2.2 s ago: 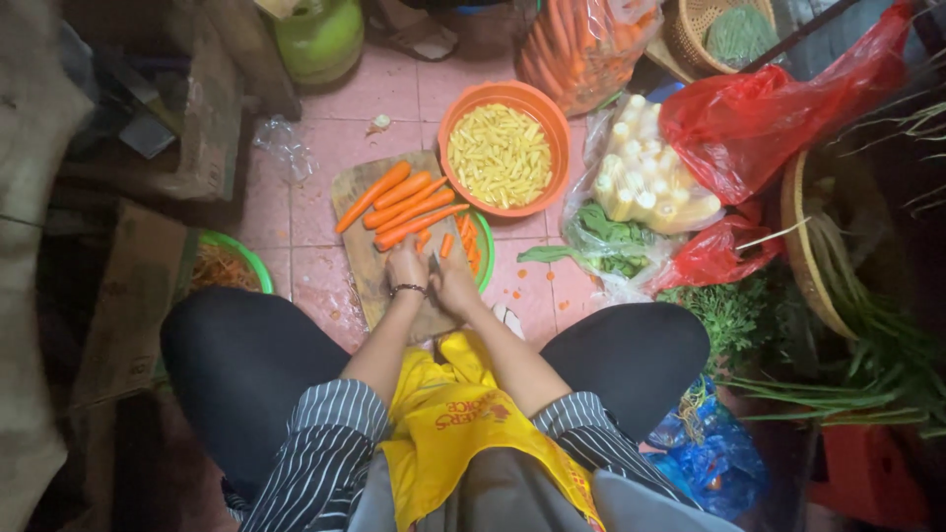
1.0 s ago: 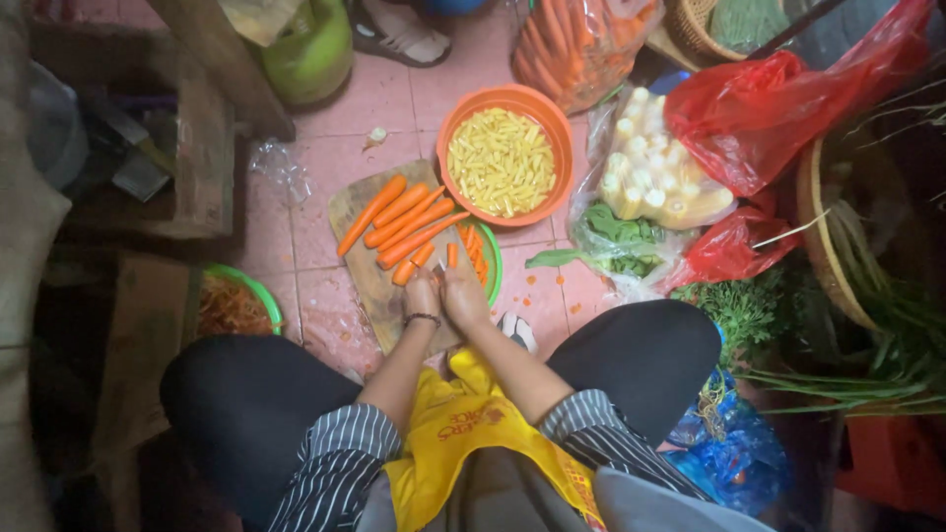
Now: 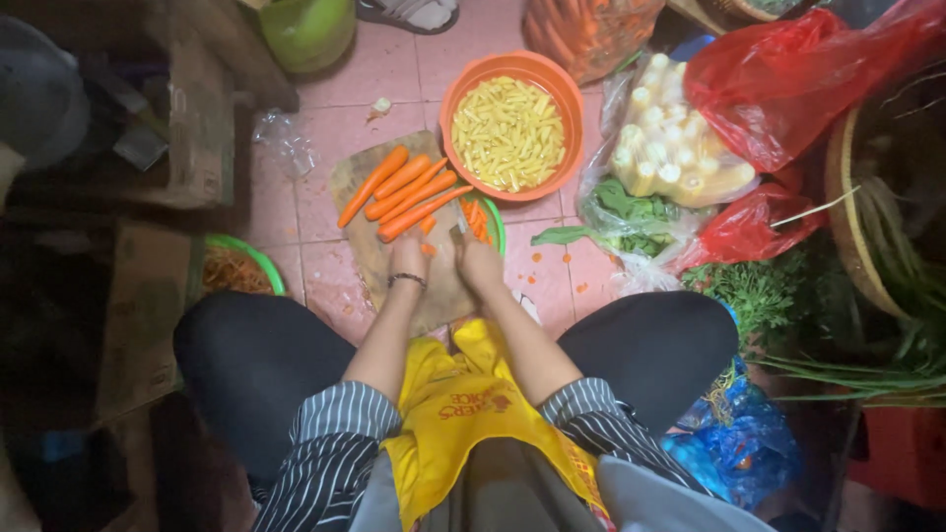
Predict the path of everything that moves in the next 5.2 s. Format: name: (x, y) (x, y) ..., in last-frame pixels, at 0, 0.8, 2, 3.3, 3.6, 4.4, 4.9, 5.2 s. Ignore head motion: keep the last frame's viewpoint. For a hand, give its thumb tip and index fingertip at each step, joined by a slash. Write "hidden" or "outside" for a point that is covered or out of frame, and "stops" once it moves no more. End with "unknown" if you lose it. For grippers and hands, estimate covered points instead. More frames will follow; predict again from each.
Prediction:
crinkle-cut knife: (457, 236) (437, 234) (439, 220) (477, 229) (442, 262) (438, 251) stops
left hand: (422, 244)/(422, 240) (437, 246)/(433, 244) (434, 244)/(429, 230) (445, 255)/(445, 243) (428, 250)/(426, 242) (422, 264)/(425, 253) (421, 261)/(417, 254) (424, 262)/(417, 251)
right hand: (459, 246)/(466, 242) (455, 252)/(453, 238) (445, 243)/(450, 231) (476, 243)/(490, 237) (449, 271)/(459, 263) (443, 266)/(451, 259) stops

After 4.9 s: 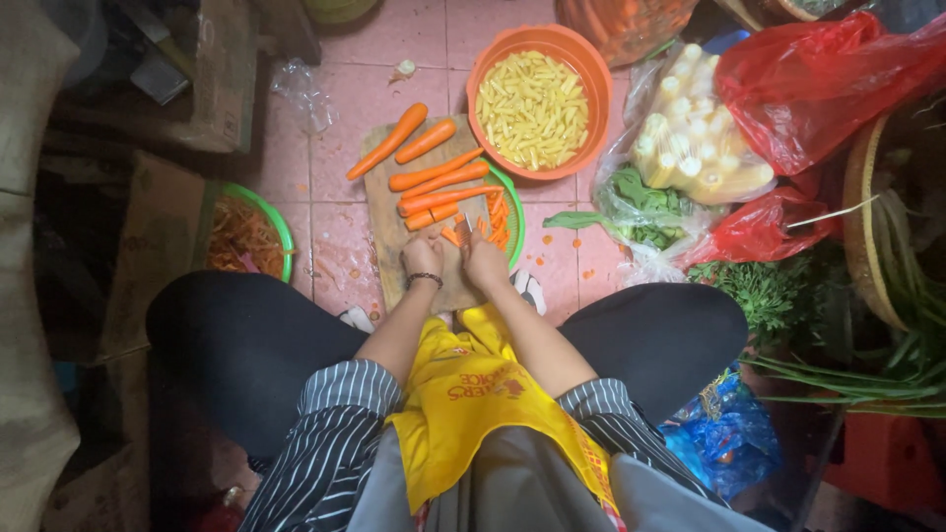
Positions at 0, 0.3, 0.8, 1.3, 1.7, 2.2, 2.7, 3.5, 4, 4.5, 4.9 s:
crinkle-cut knife: (463, 229) (460, 234) (460, 234) (454, 230) (456, 224) (473, 229) (505, 226) (535, 208) (514, 217) (528, 197) (474, 227)
short carrot piece: (420, 220) (420, 220) (420, 220) (420, 220) (420, 220) (420, 220) (420, 220) (420, 220) (420, 220) (440, 237) (440, 229)
left hand: (436, 242)/(433, 234) (439, 243)/(433, 231) (439, 243)/(440, 230) (445, 243)/(446, 234) (446, 236)/(449, 219) (378, 216)/(351, 211) (383, 159)/(378, 131) (391, 191)/(365, 161) (385, 197)/(366, 169) (437, 220)/(430, 204) (432, 226)/(433, 220)
right hand: (464, 244)/(474, 240) (463, 245)/(474, 239) (462, 244)/(472, 241) (452, 243)/(466, 242) (459, 239)/(465, 239) (476, 240)/(485, 235) (506, 231)/(514, 231) (546, 218)/(552, 218) (517, 221)/(511, 222) (522, 203)/(539, 197) (479, 242)/(488, 236)

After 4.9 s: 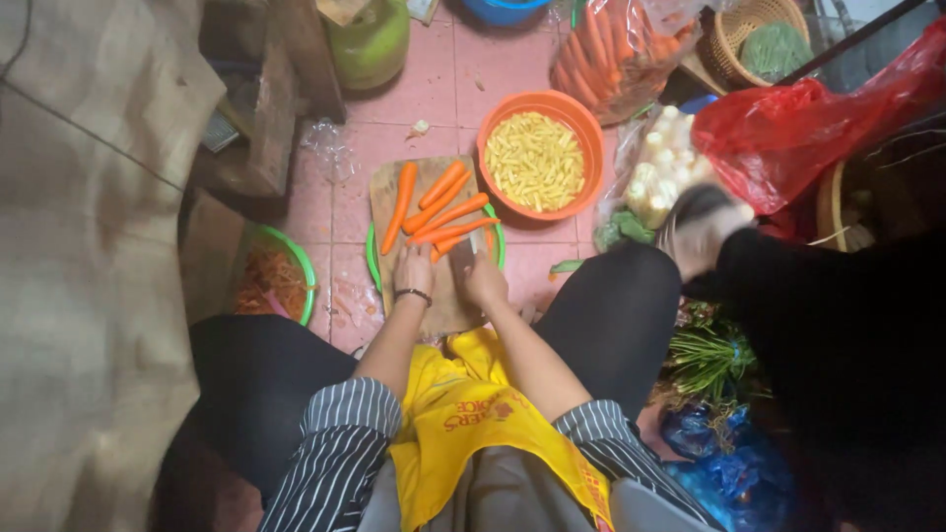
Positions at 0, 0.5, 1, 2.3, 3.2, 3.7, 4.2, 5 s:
crinkle-cut knife: (463, 253) (458, 263) (455, 245) (453, 246) (445, 237) (439, 242) (479, 254) (460, 271)
left hand: (424, 254)/(425, 248) (441, 267)/(440, 261) (449, 261)/(439, 259) (445, 262)/(437, 255) (445, 258)/(436, 254) (445, 259)/(438, 255) (444, 254)/(449, 248) (445, 263)/(438, 251)
right hand: (468, 267)/(477, 261) (461, 270)/(468, 268) (471, 263)/(473, 259) (460, 260)/(467, 258) (465, 257)/(464, 251) (452, 243)/(449, 242) (489, 266)/(495, 262) (479, 278)/(478, 278)

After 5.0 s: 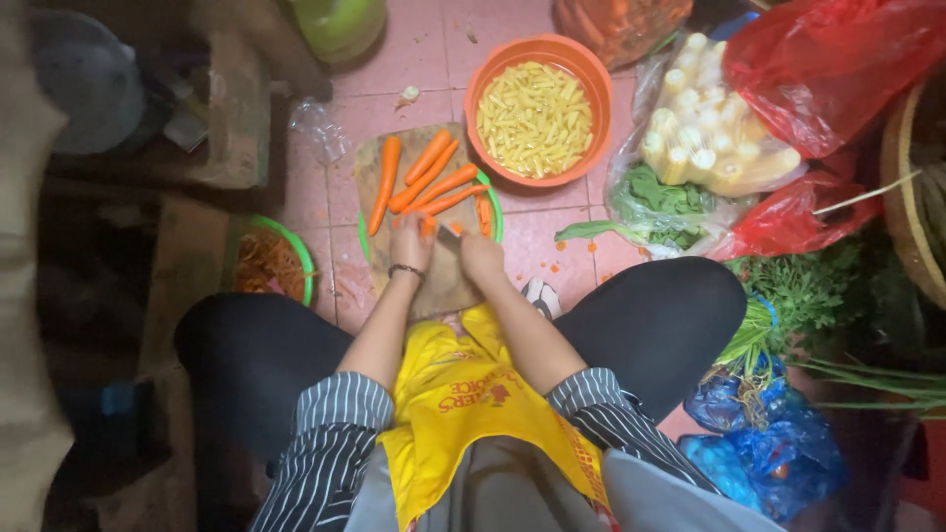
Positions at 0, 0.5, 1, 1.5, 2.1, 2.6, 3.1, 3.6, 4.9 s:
crinkle-cut knife: (448, 236) (447, 227) (440, 225) (447, 229) (440, 227) (443, 228) (434, 235) (422, 233) (433, 235)
short carrot piece: (427, 225) (440, 235) (441, 238) (444, 242) (444, 239) hidden hidden hidden hidden
left hand: (429, 230)/(422, 218) (440, 235)/(435, 228) (442, 237)/(435, 234) (445, 242)/(438, 239) (444, 239)/(437, 236) (445, 245)/(440, 245) (425, 248)/(351, 231) stops
right hand: (468, 243)/(468, 243) (463, 243)/(465, 239) (460, 244)/(462, 238) (464, 247)/(465, 242) (462, 244)/(463, 239) (453, 246)/(459, 241) (447, 252)/(447, 240) (429, 245)/(433, 234) (437, 247)/(447, 234)

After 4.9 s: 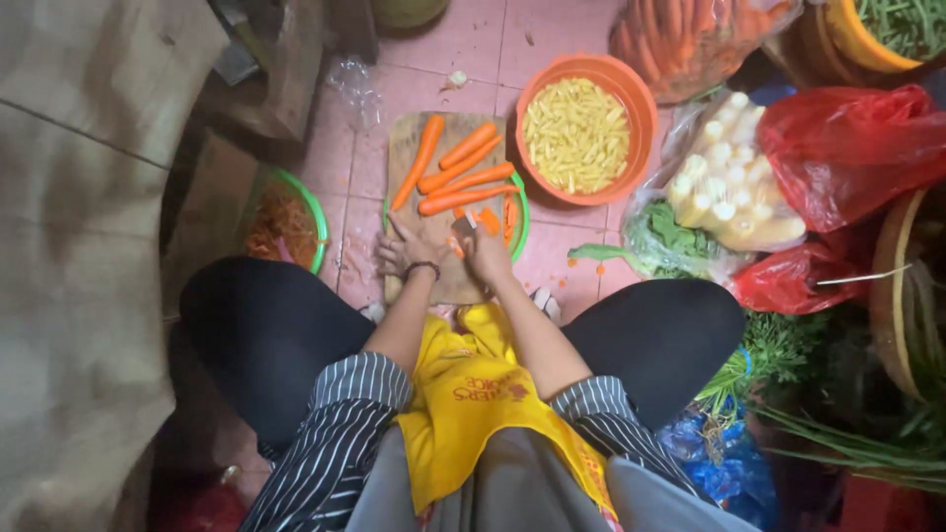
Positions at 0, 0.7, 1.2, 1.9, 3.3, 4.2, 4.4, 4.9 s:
crinkle-cut knife: (464, 226) (454, 259) (471, 225) (460, 217) (463, 217) (524, 206) (475, 231) (465, 215)
left hand: (450, 240)/(383, 207) (443, 209)/(435, 195) (454, 237)/(454, 223) (453, 220)/(453, 222) (454, 220)/(452, 222) (479, 240)/(483, 232) (447, 210)/(448, 194) (448, 220)/(445, 220)
right hand: (467, 239)/(478, 227) (462, 265)/(468, 260) (477, 233)/(483, 231) (469, 230)/(474, 228) (473, 221)/(473, 225) (520, 216)/(530, 206) (480, 240)/(486, 217) (475, 230)/(477, 227)

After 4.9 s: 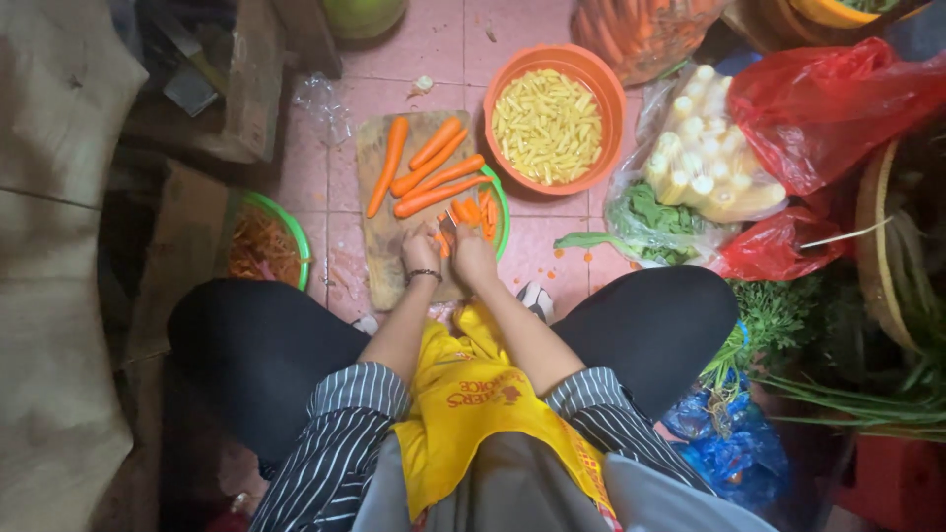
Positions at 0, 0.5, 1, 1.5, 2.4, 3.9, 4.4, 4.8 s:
crinkle-cut knife: (448, 225) (444, 223) (488, 211) (440, 262) (443, 236) (517, 211) (446, 225) (559, 192)
left hand: (434, 230)/(431, 230) (437, 234)/(439, 234) (458, 225)/(462, 214) (430, 210)/(427, 202) (438, 240)/(438, 242) (471, 210)/(474, 200) (419, 240)/(421, 225) (493, 220)/(494, 220)
right hand: (459, 238)/(462, 235) (447, 233)/(453, 234) (484, 225)/(497, 220) (447, 272)/(451, 258) (453, 238)/(452, 247) (512, 229)/(521, 215) (451, 240)/(459, 231) (555, 196)/(561, 191)

